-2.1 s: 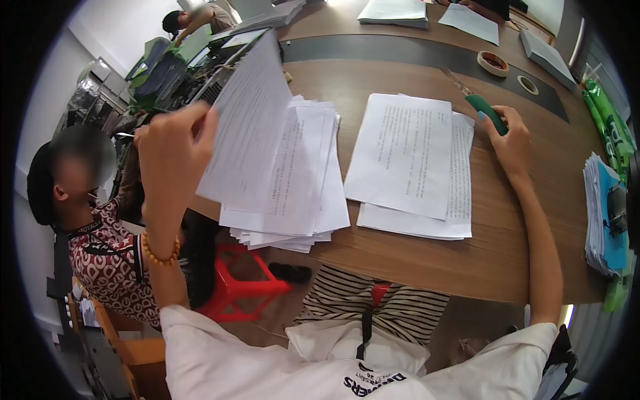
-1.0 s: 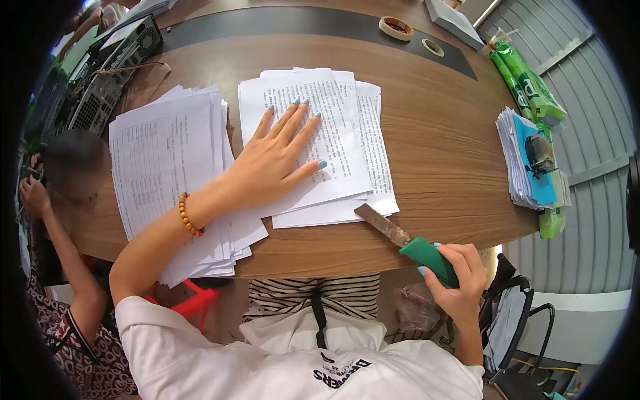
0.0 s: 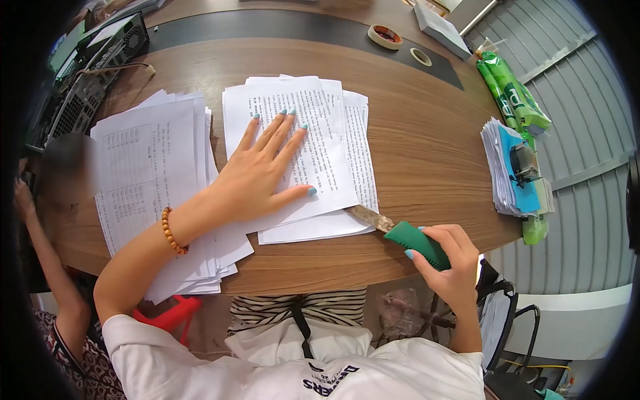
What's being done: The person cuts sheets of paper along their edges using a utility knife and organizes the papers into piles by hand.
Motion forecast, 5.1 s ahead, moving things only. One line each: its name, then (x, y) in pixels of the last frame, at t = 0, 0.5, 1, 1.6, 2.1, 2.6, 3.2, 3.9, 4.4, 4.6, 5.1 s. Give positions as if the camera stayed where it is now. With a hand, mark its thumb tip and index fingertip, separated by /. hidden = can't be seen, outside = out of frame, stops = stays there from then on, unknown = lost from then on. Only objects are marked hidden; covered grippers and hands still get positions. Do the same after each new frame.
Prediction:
green utility knife: (400, 233) (393, 219) (388, 193) (360, 130) (358, 116) (345, 108) (375, 102) (379, 105) (390, 115) (396, 123) (354, 100)
right hand: (414, 252)/(427, 232) (405, 236)/(416, 217) (401, 210)/(411, 192) (373, 144)/(383, 131) (370, 128)/(380, 116) (357, 120)/(368, 108) (388, 114)/(395, 104) (390, 117)/(399, 107) (405, 126)/(410, 113) (411, 132)/(413, 120) (362, 111)/(373, 102)

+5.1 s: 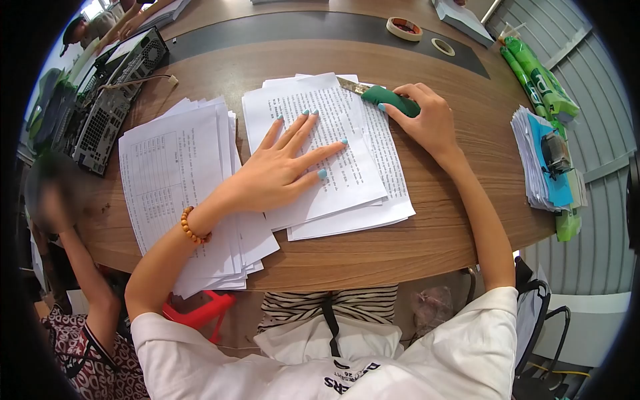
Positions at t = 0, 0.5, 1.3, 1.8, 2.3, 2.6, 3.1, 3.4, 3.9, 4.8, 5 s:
green utility knife: (376, 95) (410, 78) (401, 89) (398, 88) (403, 87) (431, 78) (426, 214) (435, 208) (431, 197) (406, 131) (409, 129)
printed paper sheet: (315, 150) (311, 149) (313, 189) stops
printed paper sheet: (175, 180) (175, 180) (182, 201) (135, 230) (336, 118) (332, 113) (334, 112) stops
left hand: (311, 173)/(339, 146) (318, 161)/(337, 121) (164, 276)/(160, 292) (84, 277)/(87, 286) (394, 160)/(361, 146) (336, 150)/(345, 110) unknown
right hand: (385, 105)/(396, 95) (419, 87)/(427, 80) (411, 100)/(421, 90) (410, 99)/(419, 88) (413, 99)/(424, 89) (445, 92)/(455, 85) (437, 235)/(450, 216) (445, 226)/(459, 209) (440, 215)/(453, 200) (417, 145)/(430, 134) (421, 144)/(433, 133)

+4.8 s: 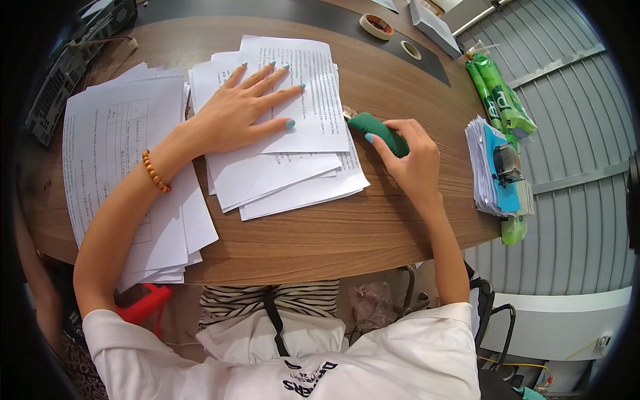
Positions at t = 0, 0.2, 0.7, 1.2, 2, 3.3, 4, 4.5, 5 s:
green utility knife: (364, 123) (368, 122) (362, 101) (356, 85) (370, 86) (374, 67) (388, 96) (405, 101) (369, 96)
right hand: (374, 138)/(389, 129) (378, 138)/(391, 128) (371, 113)/(386, 107) (364, 95)/(378, 89) (380, 97)/(392, 91) (381, 80)/(392, 75) (399, 108)/(408, 100) (418, 113)/(425, 103) (379, 108)/(390, 100)

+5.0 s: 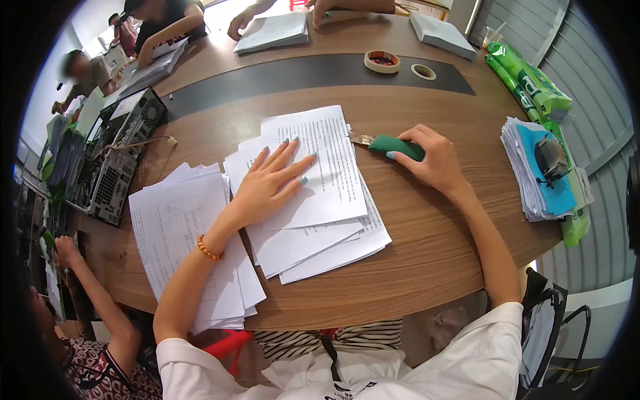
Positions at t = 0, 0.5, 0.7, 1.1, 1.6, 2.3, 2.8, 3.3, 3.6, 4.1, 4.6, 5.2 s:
green utility knife: (383, 145) (371, 97) (373, 97) (369, 98) hidden hidden (365, 106) (478, 216) (448, 307) (433, 296) (425, 274) (415, 247)
printed paper sheet: (315, 167) (313, 167) (314, 164) (289, 129) stops
printed paper sheet: (182, 232) (182, 232) (182, 232) (182, 232) (189, 230) (104, 150) (221, 129) (330, 210) (344, 199) stops
left hand: (300, 182)/(314, 159) (302, 186)/(313, 155) (310, 191)/(311, 158) (232, 295)/(217, 232) (186, 307)/(181, 305) (63, 262)/(66, 255) (169, 193)/(176, 182) (311, 321)/(309, 277) (375, 215)/(364, 162) (368, 220)/(351, 161) (371, 243)/(351, 165) (371, 243)/(349, 166)
right hand: (394, 155)/(404, 141) (377, 106)/(388, 98) (382, 104)/(388, 95) (383, 104)/(388, 96) unknown

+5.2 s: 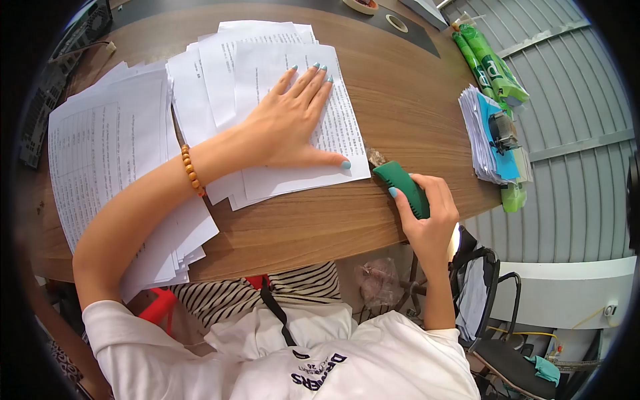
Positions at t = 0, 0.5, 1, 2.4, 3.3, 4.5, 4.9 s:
green utility knife: (389, 174) (378, 127) (375, 122) (349, 53) (355, 40) (366, 44) (422, 151)
printed paper sheet: (298, 120) (297, 119) (290, 115) (290, 115) (339, 151) stops
printed paper sheet: (112, 155) (112, 155) (112, 155) (112, 155) (112, 155) (264, 128) (258, 111)
left hand: (341, 165)/(322, 81) (341, 163)/(322, 80) (341, 156)/(315, 76) (339, 155)/(312, 75) (111, 264)/(102, 139) (361, 87)/(304, 93) (298, 132)/(269, 63)
right hand: (399, 191)/(414, 181) (389, 143)/(404, 133) (387, 137)/(400, 127) (358, 63)/(372, 60) (364, 51)/(374, 46) (375, 58)/(385, 54) (429, 169)/(445, 155)

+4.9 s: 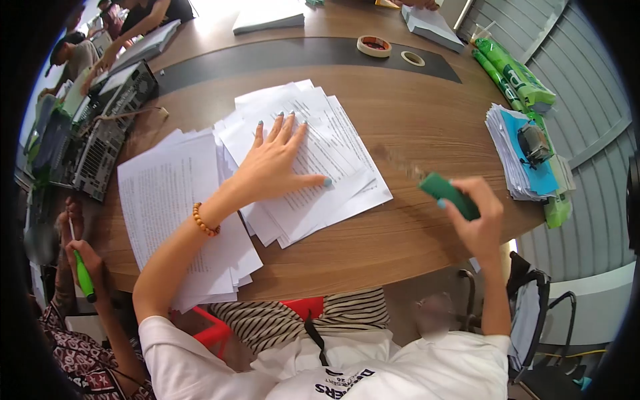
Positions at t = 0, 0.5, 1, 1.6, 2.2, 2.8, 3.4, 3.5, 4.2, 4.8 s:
green utility knife: (435, 185) (417, 217) (418, 217) (417, 213) (406, 195) (394, 174) (382, 156) (380, 153) (381, 141) (366, 133)
right hand: (444, 201)/(456, 185) (429, 233)/(441, 217) (430, 233)/(441, 217) (428, 228)/(439, 212) (418, 207)/(427, 192) (407, 185)/(414, 170) (395, 166)/(401, 151) (394, 163)/(400, 149) (394, 152)/(398, 133) (378, 141)/(384, 126)

